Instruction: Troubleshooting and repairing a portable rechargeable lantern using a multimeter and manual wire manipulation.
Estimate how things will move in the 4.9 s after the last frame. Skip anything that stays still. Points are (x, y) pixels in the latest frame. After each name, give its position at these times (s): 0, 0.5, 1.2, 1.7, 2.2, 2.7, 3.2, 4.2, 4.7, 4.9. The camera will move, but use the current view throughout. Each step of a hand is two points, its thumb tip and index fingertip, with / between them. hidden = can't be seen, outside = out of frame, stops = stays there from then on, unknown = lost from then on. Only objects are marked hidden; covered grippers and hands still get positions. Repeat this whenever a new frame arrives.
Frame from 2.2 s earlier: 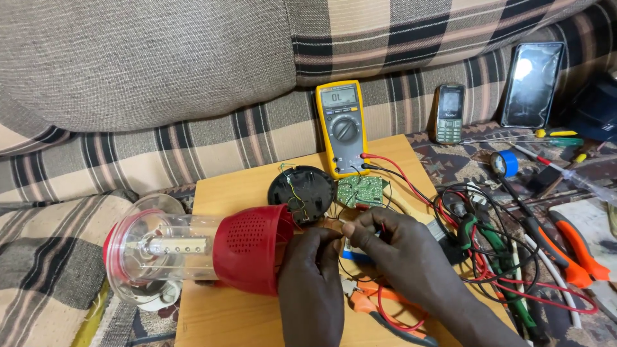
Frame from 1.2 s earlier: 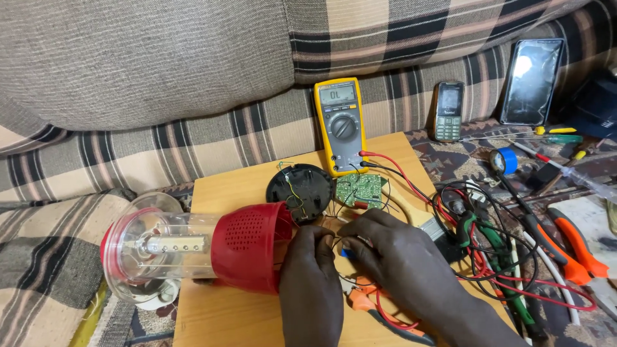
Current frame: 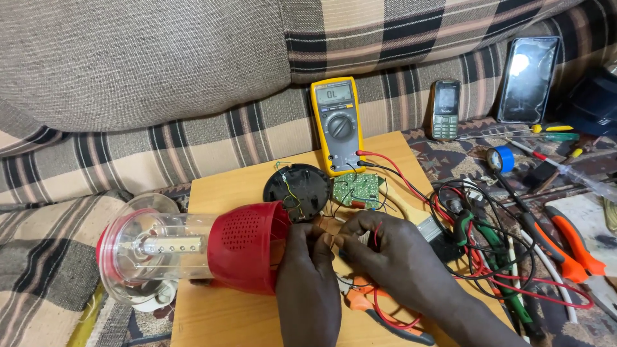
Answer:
thin black lantern wire: hidden (313, 233) (292, 241) stops
left hand: (324, 233)/(324, 236) (329, 244)/(330, 243) (327, 239)/(336, 230) (329, 246)/(337, 232) (332, 240)/(334, 226) (333, 240)/(340, 232) (333, 241)/(341, 231) (333, 242)/(344, 233) (330, 241)/(341, 231) (325, 245)/(337, 229)
right hand: (340, 238)/(345, 253) (347, 228)/(349, 241) (343, 228)/(342, 243) (346, 235)/(343, 245) (342, 237)/(349, 243) (341, 239)/(351, 243) (338, 236)/(343, 238) (345, 225)/(353, 242) (343, 229)/(347, 245) (341, 234)/(346, 247)

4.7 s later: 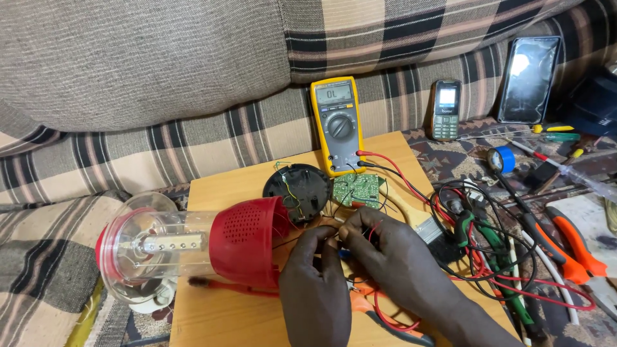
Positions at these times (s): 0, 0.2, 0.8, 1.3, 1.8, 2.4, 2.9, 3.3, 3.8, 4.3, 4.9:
small blue battery pack: (346, 250) (346, 250) hidden hidden (346, 246) (346, 245) (355, 248) (364, 251) (364, 251) (364, 251) hidden
thin black lantern wire: (289, 241) (290, 240) (287, 234) (285, 246) (279, 254) hidden hidden hidden hidden hidden (290, 245)
left hand: (330, 241)/(341, 232) (325, 246)/(337, 230) (325, 246)/(322, 215) (323, 242)/(307, 200) (322, 244)/(294, 215) (303, 247)/(293, 229) (313, 255)/(297, 237) (312, 253)/(300, 239) (306, 261)/(301, 240) (235, 239)/(238, 226) (313, 266)/(311, 237)
right hand: (343, 230)/(347, 246) (341, 235)/(346, 248) (351, 236)/(350, 241) (348, 231)/(348, 242) (344, 219)/(348, 240) (343, 239)/(331, 231) (337, 231)/(345, 241) (357, 217)/(347, 204) (343, 230)/(333, 224) (315, 276)/(310, 258) (334, 237)/(338, 244)

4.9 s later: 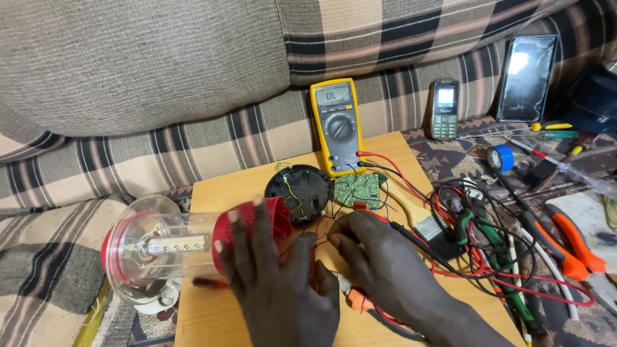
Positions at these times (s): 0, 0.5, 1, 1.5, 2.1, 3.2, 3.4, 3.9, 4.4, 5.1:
thin black lantern wire: (291, 245) (296, 241) (294, 242) (294, 242) (295, 241) (295, 241) (295, 241) hidden hidden (283, 266)
left hand: (314, 265)/(312, 237) (324, 249)/(320, 247) (318, 249)/(319, 241) (320, 245)/(316, 249) (320, 250)/(317, 251) (322, 247)/(316, 251) (322, 247)/(315, 250) (267, 246)/(238, 222) (330, 259)/(327, 237) (325, 257)/(329, 242)
right hand: (335, 237)/(338, 244) (339, 227)/(336, 245) (337, 245)/(329, 228) (337, 240)/(332, 239) (330, 243)/(335, 252) (339, 248)/(321, 223) (339, 245)/(320, 224) (349, 221)/(345, 217) (346, 229)/(340, 222) (342, 235)/(341, 234)

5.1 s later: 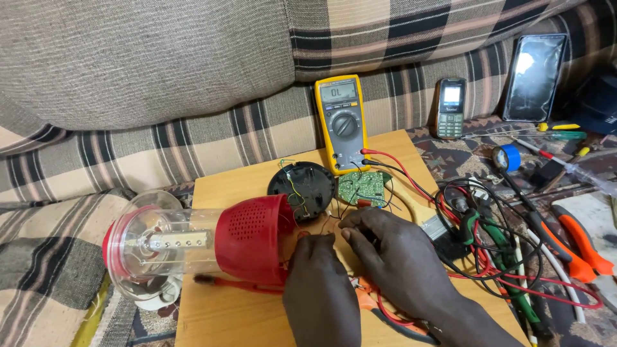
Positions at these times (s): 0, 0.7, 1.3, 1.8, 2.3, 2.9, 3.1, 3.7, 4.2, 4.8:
left hand: (329, 254)/(333, 239) (329, 245)/(332, 236) (333, 240)/(334, 237) (334, 241)/(336, 239) (339, 240)/(337, 233) (341, 241)/(345, 237) (338, 246)/(348, 241) (336, 243)/(339, 234) (339, 243)/(348, 239) (335, 245)/(342, 238)
right hand: (347, 232)/(345, 232) (351, 238)/(330, 217) (346, 236)/(343, 216) (358, 221)/(358, 224) (357, 236)/(343, 220) (356, 242)/(349, 233) (359, 239)/(350, 233) (358, 242)/(338, 227) (353, 234)/(353, 229) (349, 238)/(339, 209)

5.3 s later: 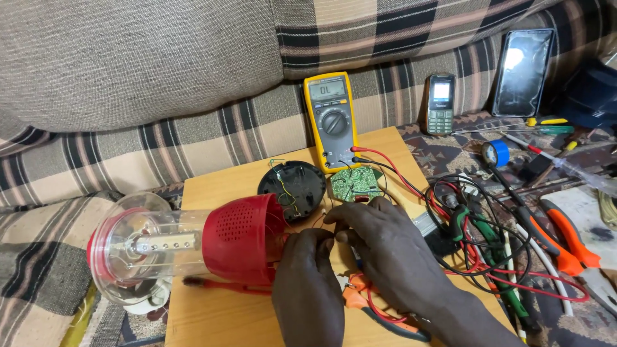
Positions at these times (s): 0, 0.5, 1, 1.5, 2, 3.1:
left hand: (327, 243)/(329, 240) (326, 240)/(329, 241) (328, 243)/(330, 242) (326, 241)/(331, 241) (341, 255)/(343, 233) (347, 241)/(346, 236)
right hand: (347, 231)/(328, 217) (345, 220)/(339, 208) (347, 233)/(330, 217) (350, 220)/(340, 209) (348, 221)/(338, 214) (354, 226)/(348, 225)

